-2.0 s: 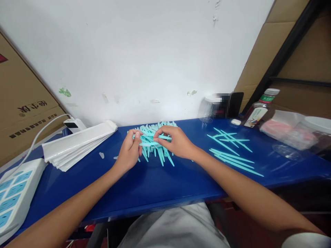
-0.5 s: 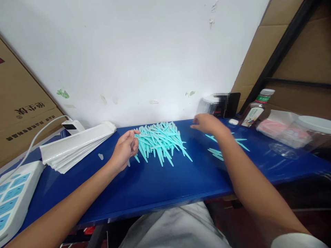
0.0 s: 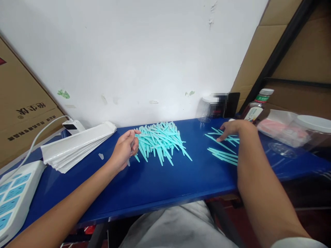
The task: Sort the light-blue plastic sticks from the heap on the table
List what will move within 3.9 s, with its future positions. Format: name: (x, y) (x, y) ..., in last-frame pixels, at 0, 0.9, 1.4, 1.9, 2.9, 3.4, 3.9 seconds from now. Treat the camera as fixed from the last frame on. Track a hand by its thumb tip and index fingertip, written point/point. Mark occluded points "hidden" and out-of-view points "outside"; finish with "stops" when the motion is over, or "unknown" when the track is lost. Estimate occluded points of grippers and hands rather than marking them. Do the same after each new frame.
bunch of light-blue plastic sticks: (226, 138) (215, 136) (213, 133) (217, 133) (211, 133) (210, 133) (205, 132)
right hand: (218, 140)/(220, 130) (219, 142)/(221, 138) (213, 134)/(211, 128) (211, 126)/(216, 128) (221, 139)/(222, 138) (211, 133)/(212, 130) (203, 136)/(206, 134)

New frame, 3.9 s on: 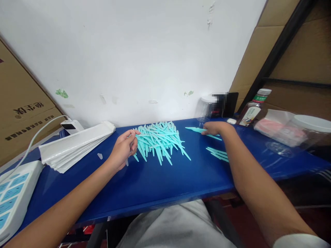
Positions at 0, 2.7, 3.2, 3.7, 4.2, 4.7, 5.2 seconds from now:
bunch of light-blue plastic sticks: (203, 132) (134, 149) (159, 130) (156, 134) (153, 139) stops
left hand: (138, 132)/(140, 134) (148, 140)/(143, 150) (140, 131)/(143, 139) (137, 130)/(134, 136) (136, 129)/(138, 137) (133, 128)/(133, 139) (135, 128)/(134, 143)
right hand: (202, 136)/(205, 134) (140, 161)/(139, 153) (160, 130)/(161, 140) (158, 136)/(162, 145) (155, 142)/(159, 149) (157, 140)/(167, 143) (156, 139)/(164, 144)

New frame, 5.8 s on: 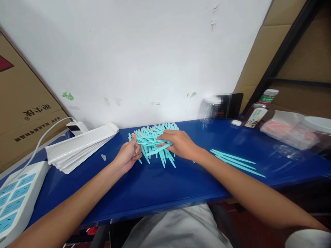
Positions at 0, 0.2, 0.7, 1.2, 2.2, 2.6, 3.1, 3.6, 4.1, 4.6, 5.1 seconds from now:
bunch of light-blue plastic sticks: (155, 144) (154, 144) (156, 144) (159, 138) (162, 134) (161, 136) (155, 139) (154, 140) stops
left hand: (136, 131)/(136, 149) (135, 131)/(135, 148) (140, 132)/(145, 144) (145, 137)/(143, 152) (143, 135)/(145, 141) (146, 136)/(150, 141) (143, 134)/(143, 139) (144, 134)/(143, 139) (145, 137)/(145, 137) stops
right hand: (160, 145)/(158, 142) (159, 145)/(158, 142) (161, 143)/(159, 142) (161, 143)/(164, 145) (162, 137)/(172, 140) (160, 143)/(168, 141) (160, 140)/(166, 146) (158, 143)/(159, 140) (157, 148)/(156, 139) stops

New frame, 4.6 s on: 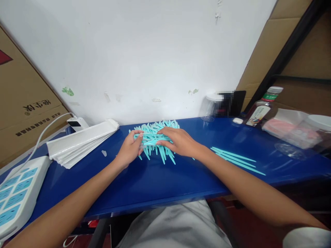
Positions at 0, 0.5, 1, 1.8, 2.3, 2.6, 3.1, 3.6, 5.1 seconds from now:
bunch of light-blue plastic sticks: (155, 138) (155, 139) (156, 139) (153, 141) (150, 143) (147, 143) (146, 142) (146, 143) (158, 132)
left hand: (145, 133)/(145, 134) (145, 134)/(146, 134) (146, 135)/(146, 134) (148, 140)/(147, 144) (135, 128)/(147, 145) (130, 127)/(150, 135) (129, 127)/(150, 132) (129, 127)/(151, 131) (142, 129)/(145, 133)
right hand: (158, 144)/(157, 135) (158, 145)/(157, 136) (158, 144)/(157, 135) (154, 148)/(154, 137) (150, 149)/(147, 138) (152, 144)/(151, 144) (152, 144)/(150, 143) (152, 143)/(150, 142) (162, 129)/(165, 134)

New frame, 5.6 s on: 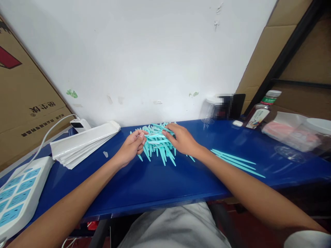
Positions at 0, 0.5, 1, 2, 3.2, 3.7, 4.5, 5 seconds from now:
left hand: (147, 133)/(149, 136) (146, 132)/(147, 139) (142, 129)/(140, 138) (147, 137)/(146, 134) (143, 131)/(145, 137) (148, 133)/(147, 136) (147, 135)/(147, 133) (148, 135)/(148, 133)
right hand: (164, 132)/(166, 135) (164, 133)/(167, 137) (164, 134)/(166, 136) (163, 136)/(164, 138) (166, 131)/(170, 136) (164, 135)/(168, 140) stops

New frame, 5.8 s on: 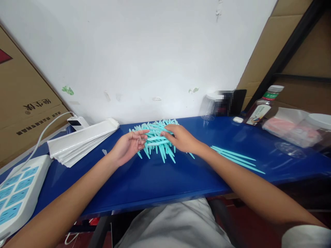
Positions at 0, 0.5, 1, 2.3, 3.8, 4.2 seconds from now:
bunch of light-blue plastic sticks: (158, 135) (158, 135) (157, 135) (157, 132) (151, 137) (151, 138)
left hand: (143, 138)/(149, 132) (144, 138)/(145, 132) (139, 127)/(143, 135) (139, 126)/(140, 123) (143, 131)/(147, 130) (141, 131)/(144, 132)
right hand: (162, 133)/(170, 138) (163, 131)/(171, 137) (162, 133)/(171, 137) (170, 132)/(155, 126) (162, 139)/(152, 137) (161, 141)/(153, 138)

